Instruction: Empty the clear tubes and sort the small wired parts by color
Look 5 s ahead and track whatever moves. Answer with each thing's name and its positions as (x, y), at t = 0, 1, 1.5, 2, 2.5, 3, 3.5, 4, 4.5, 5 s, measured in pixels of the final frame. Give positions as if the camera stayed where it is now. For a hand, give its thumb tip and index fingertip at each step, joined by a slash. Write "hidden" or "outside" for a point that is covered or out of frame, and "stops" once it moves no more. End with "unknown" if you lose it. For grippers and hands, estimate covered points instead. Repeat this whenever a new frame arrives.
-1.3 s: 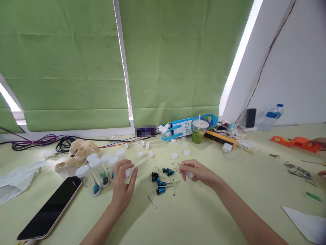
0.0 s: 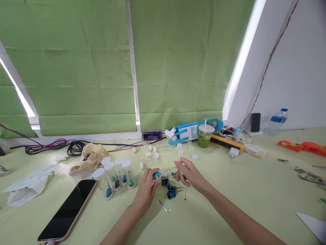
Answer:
clear tube with white base: (164, 174) (162, 178) (150, 168) hidden hidden hidden hidden hidden hidden hidden
clear tube with white base: (129, 175) (129, 175) (129, 175) (129, 175) (126, 175) (123, 174) (163, 183) (163, 181) (159, 184) (138, 174)
white tube cap: (179, 174) (185, 179) (191, 173) (183, 161) hidden hidden hidden hidden hidden hidden
white tube cap: (126, 163) (126, 163) (126, 163) (126, 163) (126, 163) (150, 172) (175, 183) (186, 178) (180, 189) (184, 182)
left hand: (158, 179)/(159, 170) (156, 174)/(155, 178) (147, 173)/(148, 167) unknown
right hand: (176, 161)/(179, 168) (178, 182)/(173, 180) (186, 164)/(185, 173) (183, 159)/(184, 150) (164, 194)/(161, 178) (170, 186)/(169, 186) (170, 184)/(169, 178) (180, 174)/(179, 176) (175, 195)/(167, 186) (178, 184)/(172, 179)

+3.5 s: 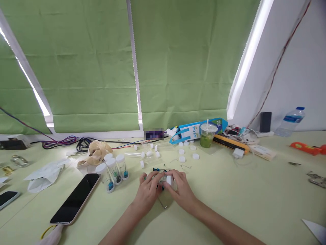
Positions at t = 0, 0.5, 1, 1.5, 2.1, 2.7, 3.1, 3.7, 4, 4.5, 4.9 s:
clear tube with white base: (160, 180) (160, 178) (156, 181) (137, 170) (148, 162) hidden hidden hidden hidden hidden hidden
clear tube with white base: (123, 168) (123, 168) (123, 168) (123, 168) (123, 168) (123, 167) (153, 184) (161, 178) (159, 178) (163, 186) (144, 172)
white tube cap: (169, 180) (179, 176) (173, 186) (179, 180) (183, 161) stops
white tube cap: (120, 158) (120, 158) (120, 158) (120, 158) (120, 158) (147, 171) (170, 181) (179, 178) (177, 176) (177, 181) (177, 184)
left hand: (158, 181)/(163, 174) (153, 174)/(152, 179) (152, 172)/(149, 181) (135, 165)/(134, 170) (141, 161)/(143, 151) (135, 169)/(141, 160) (163, 185)/(171, 174) (157, 181)/(155, 174) (153, 174)/(151, 177) (154, 172)/(150, 185) (139, 165)/(137, 173)
right hand: (166, 181)/(166, 176) (176, 172)/(176, 174) (171, 192)/(163, 183) (174, 182)/(169, 177) (184, 158)/(186, 148) (184, 168)/(184, 162) (171, 186)/(172, 183) (179, 171)/(176, 174) (178, 175)/(177, 174) (172, 192)/(164, 187) (176, 186)/(170, 185)

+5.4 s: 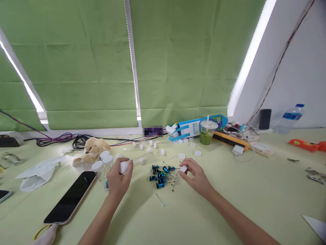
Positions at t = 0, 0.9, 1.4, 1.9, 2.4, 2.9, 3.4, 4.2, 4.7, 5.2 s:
clear tube with white base: (110, 166) (110, 166) (119, 167) (157, 175) (163, 175) (158, 175) (155, 177) (135, 154) hidden hidden
clear tube with white base: (102, 176) (102, 176) (102, 176) (102, 176) (102, 176) (102, 176) (102, 176) (102, 176) (102, 176) (131, 177)
white tube cap: (183, 169) (191, 161) (191, 160) (191, 160) (191, 160) (191, 160) (191, 160) hidden hidden hidden
white tube cap: (107, 159) (107, 159) (137, 167) (169, 176) (182, 172) (177, 183) (174, 185) (185, 168) (181, 154) hidden
white tube cap: (97, 165) (97, 165) (97, 165) (97, 165) (97, 165) (97, 165) (97, 165) (97, 165) (97, 165) (134, 176)
left hand: (132, 163)/(130, 162) (135, 163)/(137, 157) (134, 167)/(138, 153) (158, 177)/(164, 170) (157, 178)/(155, 178) (152, 170)/(150, 177) (149, 170)/(144, 176) (132, 161)/(131, 152) (129, 161)/(128, 151) unknown
right hand: (182, 170)/(180, 167) (194, 163)/(190, 159) (194, 163)/(190, 161) (175, 181)/(173, 167) (181, 168)/(180, 168) (174, 188)/(169, 176) (171, 187)/(168, 183) (183, 168)/(182, 166) (180, 172)/(179, 162) (169, 193)/(161, 180)

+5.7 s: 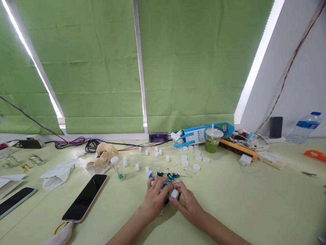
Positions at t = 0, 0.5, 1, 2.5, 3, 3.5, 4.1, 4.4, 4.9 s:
clear tube with white base: (162, 186) (167, 184) (164, 187) hidden (139, 165) hidden hidden hidden hidden
clear tube with white base: (118, 169) (118, 169) (118, 169) (118, 169) (118, 169) (118, 169) (131, 167) (166, 183) (168, 182)
white tube cap: (175, 194) (182, 186) (178, 196) (180, 196) (184, 198) hidden hidden hidden hidden
white tube cap: (115, 160) (115, 160) (115, 160) (115, 160) (115, 160) (115, 160) (139, 163) (181, 185) (186, 181)
left hand: (166, 189)/(172, 184) (161, 184)/(161, 180) (155, 175)/(156, 186) unknown
right hand: (172, 199)/(172, 190) (181, 180)/(179, 183) (175, 200)/(168, 186) (176, 199)/(172, 199) (183, 206)/(176, 193) unknown

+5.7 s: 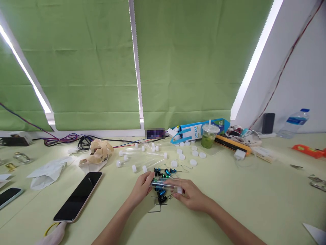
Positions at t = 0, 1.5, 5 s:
clear tube with white base: (165, 186) (132, 157) hidden
white tube cap: (179, 191) (195, 155) hidden
left hand: (154, 172)/(151, 182) (131, 162)/(126, 153) (160, 189)/(161, 188)
right hand: (175, 193)/(166, 182) (194, 162)/(195, 154) unknown

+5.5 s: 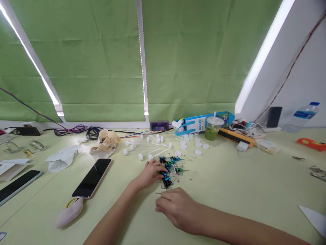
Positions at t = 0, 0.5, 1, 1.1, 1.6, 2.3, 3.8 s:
small blue metal part: hidden (159, 165) (166, 166) (168, 167) (171, 172) (170, 172) (172, 177)
thin metal pin: hidden hidden (170, 170) (173, 167) (178, 170) (175, 172) (181, 173)
left hand: (165, 176)/(169, 173) (160, 167)/(164, 164) (167, 168)/(171, 164) (168, 169)/(173, 165) (174, 177)/(173, 172) (175, 176)/(170, 172) (176, 180)/(177, 176)
right hand: (160, 215)/(161, 215) (165, 194)/(164, 196) (174, 172)/(170, 174) (177, 168)/(172, 170) (179, 172)/(176, 176) (176, 172)/(174, 176) (175, 184)/(179, 185)

